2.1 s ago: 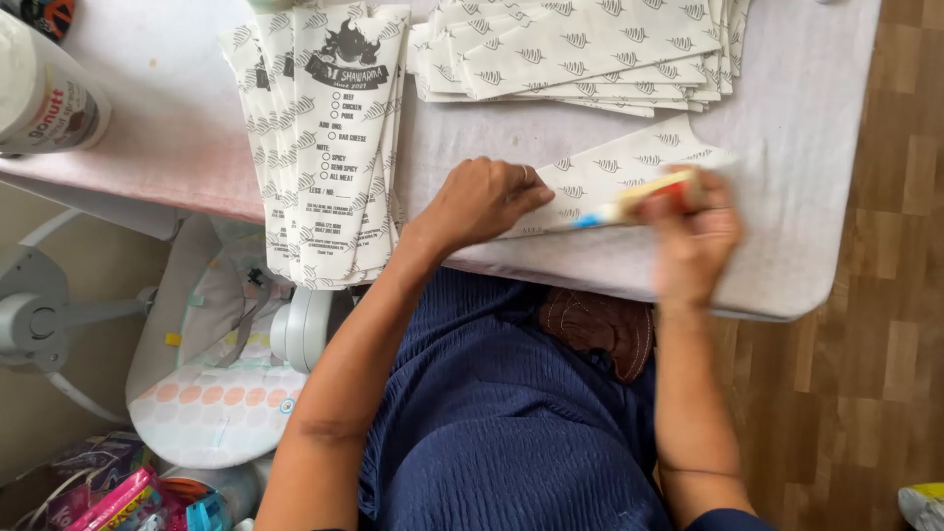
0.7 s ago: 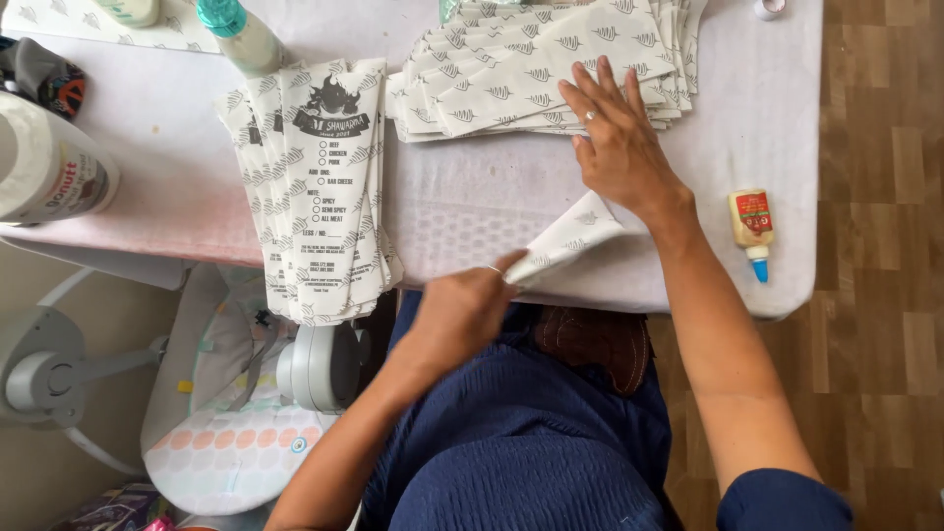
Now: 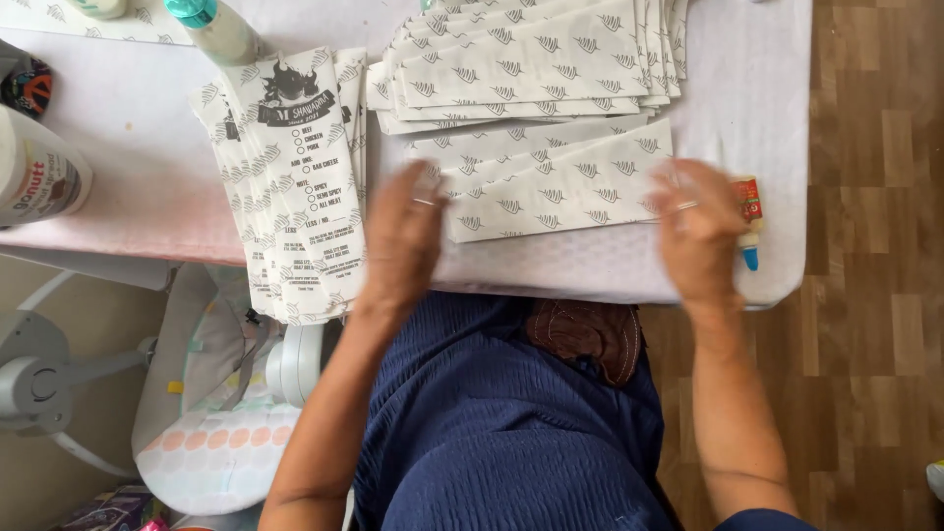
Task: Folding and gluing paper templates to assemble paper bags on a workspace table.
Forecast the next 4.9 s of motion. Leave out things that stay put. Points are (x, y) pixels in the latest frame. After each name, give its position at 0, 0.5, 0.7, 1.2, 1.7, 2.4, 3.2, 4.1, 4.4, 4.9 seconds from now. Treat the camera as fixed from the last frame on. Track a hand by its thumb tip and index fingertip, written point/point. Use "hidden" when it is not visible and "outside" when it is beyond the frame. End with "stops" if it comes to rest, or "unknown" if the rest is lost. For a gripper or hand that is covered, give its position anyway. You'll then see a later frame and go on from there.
glue bottle with blue tip: (746, 217) (763, 211) (680, 218) (771, 206) (674, 207) (578, 211) (744, 207) (744, 207) (732, 217) (712, 212)
printed white paper bag: (563, 184) (571, 182) (571, 182) (578, 186) (573, 184) (560, 186) (566, 186) (316, 162) (294, 182) (298, 185)
printed white paper bag: (516, 158) (516, 158) (516, 158) (516, 158) (516, 158) (516, 158) (516, 158) (516, 158) (516, 158) (562, 177)
left hand: (442, 192)/(439, 175) (524, 228)/(525, 216) (515, 209)/(512, 211) (511, 202)/(507, 200) (510, 193)/(505, 194) (512, 194)/(515, 195) (499, 274)/(508, 237) (294, 195)/(266, 179) (281, 223)/(285, 175) (520, 215)/(518, 200)
right hand: (655, 185)/(655, 175) (748, 205)/(779, 201) (665, 217)/(699, 204) (758, 191)/(798, 192) (659, 203)/(691, 194) (572, 209)/(594, 187) (616, 248)/(663, 191) (638, 213)/(645, 186) (726, 211)/(787, 183) (706, 214)/(747, 203)

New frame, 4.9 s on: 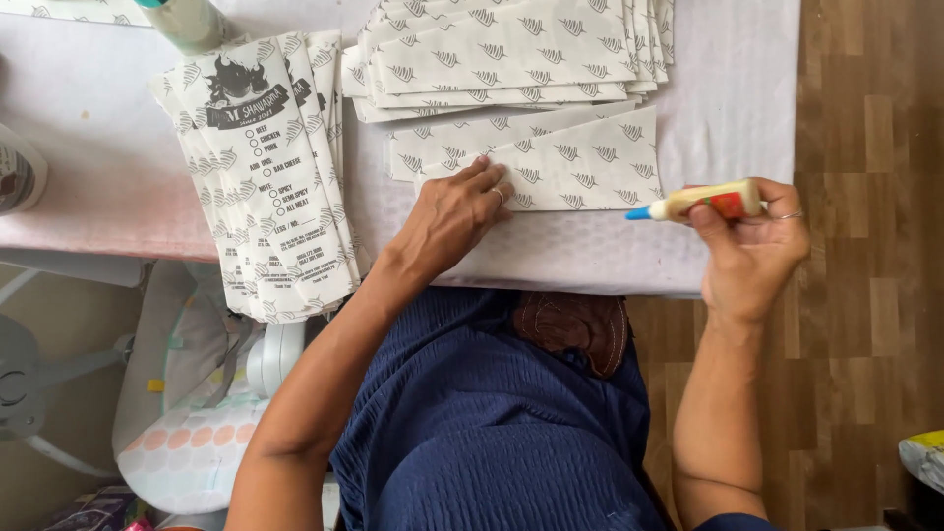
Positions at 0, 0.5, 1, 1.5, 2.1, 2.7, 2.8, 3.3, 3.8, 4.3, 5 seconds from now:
glue bottle with blue tip: (704, 202) (635, 203) (722, 203) (529, 203) (584, 233) (656, 253) (611, 258) (733, 182) (754, 188) (754, 194) (604, 193)
printed white paper bag: (549, 167) (548, 167) (554, 164) (543, 168) (546, 168) (556, 172) (555, 175) (500, 213) (274, 161) (272, 176) (272, 176)
printed white paper bag: (475, 137) (475, 137) (475, 137) (475, 137) (475, 137) (475, 137) (475, 137) (475, 137) (475, 137) (528, 156) (530, 163)
left hand: (507, 205)/(506, 190) (493, 171)/(489, 175) (495, 173)/(491, 171) (494, 159)/(491, 164) (509, 226)/(524, 181) (539, 287)/(535, 206) (538, 293)/(534, 210) (437, 274)/(452, 238) (257, 224)/(222, 204) (493, 192)/(498, 158) (481, 168)/(474, 176)
right hand: (698, 204)/(739, 193) (627, 205)/(659, 194) (708, 196)/(750, 194) (526, 204)/(553, 196) (594, 217)/(595, 188) (673, 235)/(671, 217) (617, 239)/(613, 224) (716, 187)/(761, 147) (643, 187)/(638, 173) (750, 205)/(772, 192) (596, 195)/(617, 184)

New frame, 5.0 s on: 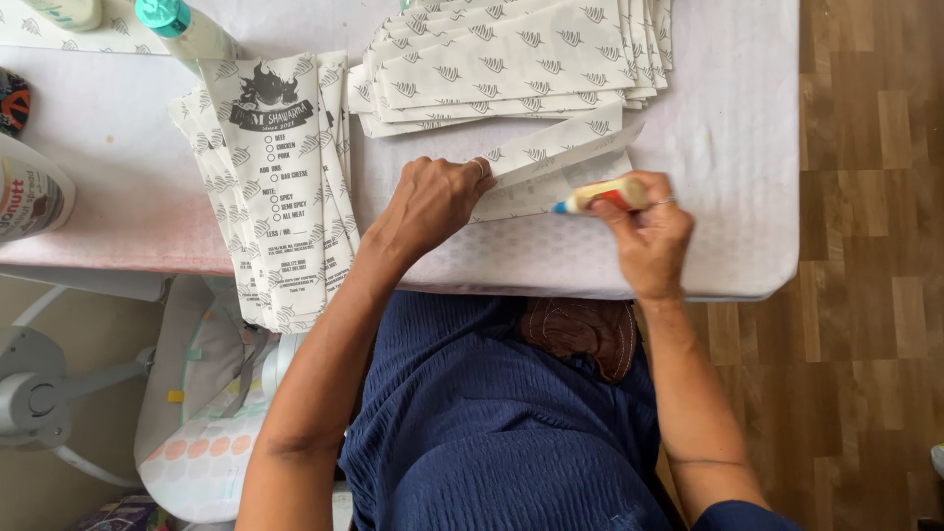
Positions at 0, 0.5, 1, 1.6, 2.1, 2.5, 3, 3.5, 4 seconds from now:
glue bottle with blue tip: (605, 196) (682, 187) (491, 209) (537, 255) (590, 242) (706, 204) (709, 188) (709, 188) (745, 182)
printed white paper bag: (528, 170) (531, 171) (519, 171) (519, 172) (523, 179) (506, 207) (455, 213) (275, 182) (285, 194)
printed white paper bag: hidden hidden hidden hidden hidden (506, 54) (506, 54) (535, 180) (550, 178)
left hand: (483, 176)/(476, 184) (484, 169)/(477, 170) (482, 165)/(477, 169) (493, 247)/(507, 206) (484, 251)/(504, 211) (478, 264)/(444, 251) (421, 220)/(400, 189) (333, 190)/(303, 166) (487, 211)/(496, 206)
right hand: (596, 198)/(617, 187) (680, 183)/(705, 178) (488, 212)/(504, 201) (545, 241)/(537, 216) (606, 223)/(602, 213) (709, 182)/(724, 189) (593, 99)/(593, 66) (586, 229)/(592, 191) (730, 187)/(765, 165)

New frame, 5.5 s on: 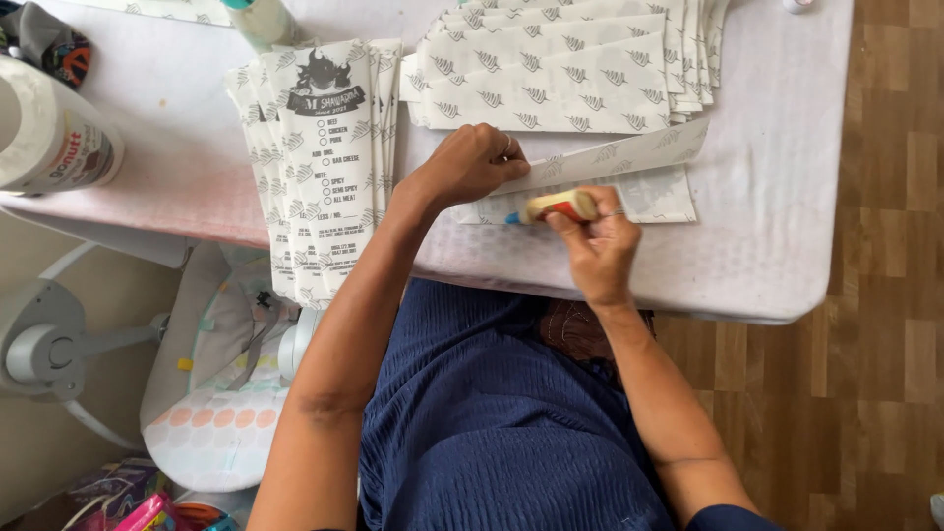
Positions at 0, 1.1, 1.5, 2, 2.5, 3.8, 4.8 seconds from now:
glue bottle with blue tip: (558, 208) (653, 262) (773, 236) (764, 206) (764, 206) (723, 221) (752, 225)
printed white paper bag: (590, 177) (590, 181) (582, 180) (576, 229) (324, 158) (335, 163) (335, 163)
printed white paper bag: hidden hidden (554, 81) (554, 81) (569, 183) (587, 188) (608, 196)
left hand: (521, 169)/(521, 173) (526, 245)/(548, 212) (528, 277)/(489, 207) (511, 261)/(514, 213) (312, 182)/(302, 161) (512, 199)/(507, 195) (543, 202)/(530, 205)
right hand: (555, 212)/(572, 201) (676, 243)/(672, 232) (792, 216)/(789, 221) (665, 139)/(664, 104) (626, 226)/(623, 200) (729, 221)/(752, 217) (753, 224)/(769, 218)

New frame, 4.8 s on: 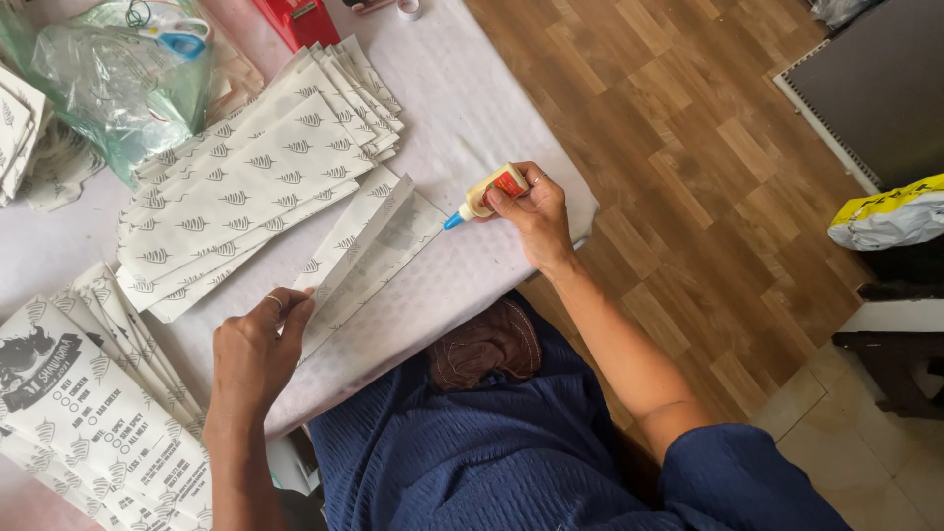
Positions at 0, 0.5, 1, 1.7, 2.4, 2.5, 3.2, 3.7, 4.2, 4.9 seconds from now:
glue bottle with blue tip: (491, 193) (488, 191) (480, 186) (318, 318) (387, 319) (431, 272) (487, 192) (447, 181) (447, 181) (407, 241)
printed white paper bag: (361, 258) (363, 257) (350, 253) (337, 262) (338, 251) (336, 260) (338, 264) (180, 372) (82, 429) (82, 429)
printed white paper bag: hidden hidden hidden hidden hidden hidden (240, 188) (240, 188) (240, 188) (340, 256)
left hand: (310, 305)/(305, 314) (314, 305)/(307, 308) (300, 300)/(298, 299) (281, 290)/(285, 290) (357, 340)/(339, 295) (362, 342)/(342, 297) (403, 348)/(326, 296) (131, 445)/(101, 433) (162, 387)/(167, 356) (305, 292)/(297, 306)
right hand: (491, 191)/(500, 178) (490, 188)/(498, 175) (490, 182)/(500, 167) (329, 313)/(335, 295) (399, 296)/(375, 256) (452, 246)/(442, 232) (479, 177)/(491, 172) (331, 204)/(294, 165) (477, 173)/(456, 151) (400, 248)/(410, 220)

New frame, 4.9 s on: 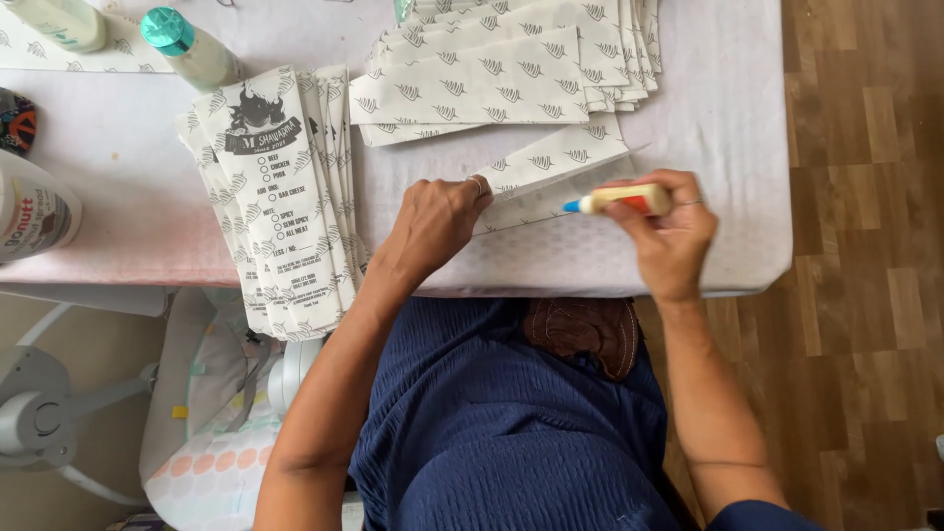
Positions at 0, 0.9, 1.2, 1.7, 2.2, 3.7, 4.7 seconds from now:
glue bottle with blue tip: (624, 201) (620, 196) (502, 219) (561, 230) (624, 237) (697, 178) (630, 204)
printed white paper bag: (534, 180) (532, 183) (542, 177) (535, 176) (530, 181) (284, 192) (284, 192)
printed white paper bag: (475, 83) (475, 83) (475, 83) (475, 83) (475, 83) (475, 83) (538, 181)
left hand: (484, 193)/(470, 202) (476, 185)/(472, 187) (477, 183)/(473, 189) (491, 235)/(504, 201) (498, 254)/(506, 216) (348, 200)/(353, 187) (480, 200)/(473, 203)
right hand: (608, 204)/(638, 184) (612, 192)/(641, 180) (486, 221)/(508, 206) (568, 218)/(571, 210) (639, 224)/(636, 216) (644, 205)/(638, 182) (625, 207)/(646, 190)

